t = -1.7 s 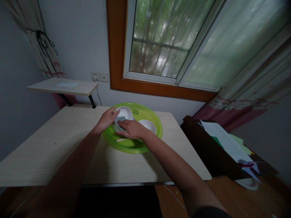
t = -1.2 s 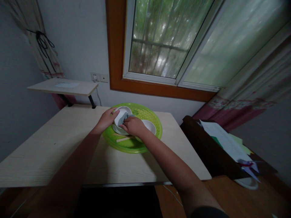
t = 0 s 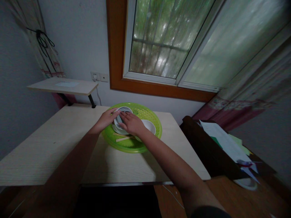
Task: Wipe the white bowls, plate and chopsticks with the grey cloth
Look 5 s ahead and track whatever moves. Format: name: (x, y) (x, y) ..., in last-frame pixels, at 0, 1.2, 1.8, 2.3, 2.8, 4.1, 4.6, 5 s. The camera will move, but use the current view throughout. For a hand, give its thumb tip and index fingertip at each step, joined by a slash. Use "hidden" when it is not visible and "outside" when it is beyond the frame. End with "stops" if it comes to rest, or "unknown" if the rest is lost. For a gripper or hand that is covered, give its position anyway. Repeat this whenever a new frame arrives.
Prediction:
white bowl with pink flowers: (124, 117) (122, 115) (122, 113) hidden hidden hidden (126, 110) (125, 112)
grey cloth: (122, 116) (125, 116) (122, 118) (124, 119) (128, 114) (130, 111) (122, 114) (127, 112)
right hand: (119, 124)/(120, 114) (122, 122)/(125, 121) (123, 126)/(121, 124) (127, 127)/(126, 126) (129, 123)/(128, 123) (128, 122)/(126, 116) (119, 121)/(116, 113) (122, 122)/(125, 120)

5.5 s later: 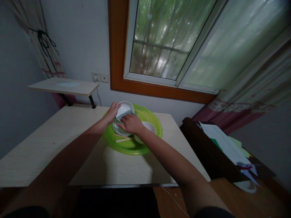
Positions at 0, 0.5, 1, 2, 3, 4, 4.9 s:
left hand: (121, 104)/(120, 105) (124, 107)/(123, 108) (123, 105)/(121, 107) (125, 107)/(124, 109) (125, 106)/(123, 109) (122, 104)/(121, 107) (122, 105)/(121, 106)
right hand: (118, 126)/(124, 121) (119, 127)/(121, 114) (122, 124)/(127, 120) (123, 128)/(123, 115) (125, 126)/(122, 116) (127, 123)/(122, 119) (127, 123)/(125, 119)

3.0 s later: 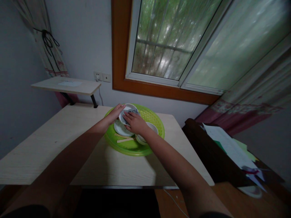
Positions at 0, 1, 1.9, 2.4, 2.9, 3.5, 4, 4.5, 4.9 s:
grey cloth: (129, 114) (129, 115) (129, 116) (131, 113) (138, 109) (123, 123) (132, 112) (136, 110) (128, 116)
left hand: (126, 106)/(125, 109) (123, 104)/(123, 107) (124, 105)/(123, 106) (123, 104)/(122, 105) (126, 107)/(128, 108) (122, 103)/(122, 105) (123, 104)/(123, 103) (124, 106)/(122, 107) (121, 104)/(118, 104)
right hand: (126, 126)/(123, 116) (128, 123)/(124, 119) (128, 124)/(126, 119) (127, 119)/(128, 118) (130, 116)/(129, 113) (125, 124)/(124, 122) (133, 118)/(130, 115) (133, 117)/(129, 115) (128, 123)/(126, 119)

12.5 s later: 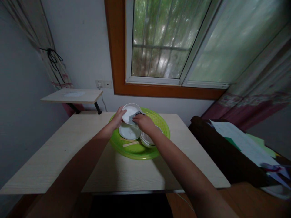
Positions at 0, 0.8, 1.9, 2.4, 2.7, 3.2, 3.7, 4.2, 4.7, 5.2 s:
grey cloth: (137, 116) (128, 124) (135, 116) (131, 119) (132, 116) (131, 119) (132, 116) (131, 119) (128, 121) (128, 122)
right hand: (136, 123)/(132, 121) (130, 130)/(123, 121) (135, 125)/(131, 118) (131, 129)/(127, 123) (128, 129)/(127, 118) (130, 128)/(133, 124) (129, 129)/(127, 116) (133, 127)/(133, 126) (129, 129)/(125, 119) (132, 127)/(131, 126)

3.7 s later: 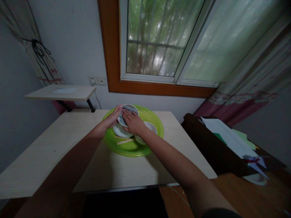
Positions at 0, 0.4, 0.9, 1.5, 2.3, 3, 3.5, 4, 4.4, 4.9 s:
grey cloth: (127, 114) (125, 117) (122, 118) (122, 120) (121, 126) (140, 108) (135, 111) (133, 109) (131, 107) (129, 105)
right hand: (124, 127)/(122, 114) (127, 125)/(128, 124) (123, 127)/(119, 117) (126, 125)/(125, 124) (120, 132)/(116, 119) (143, 110)/(140, 106) (134, 111)/(130, 111) (136, 119)/(132, 110) (136, 114)/(136, 108) (134, 114)/(131, 107)

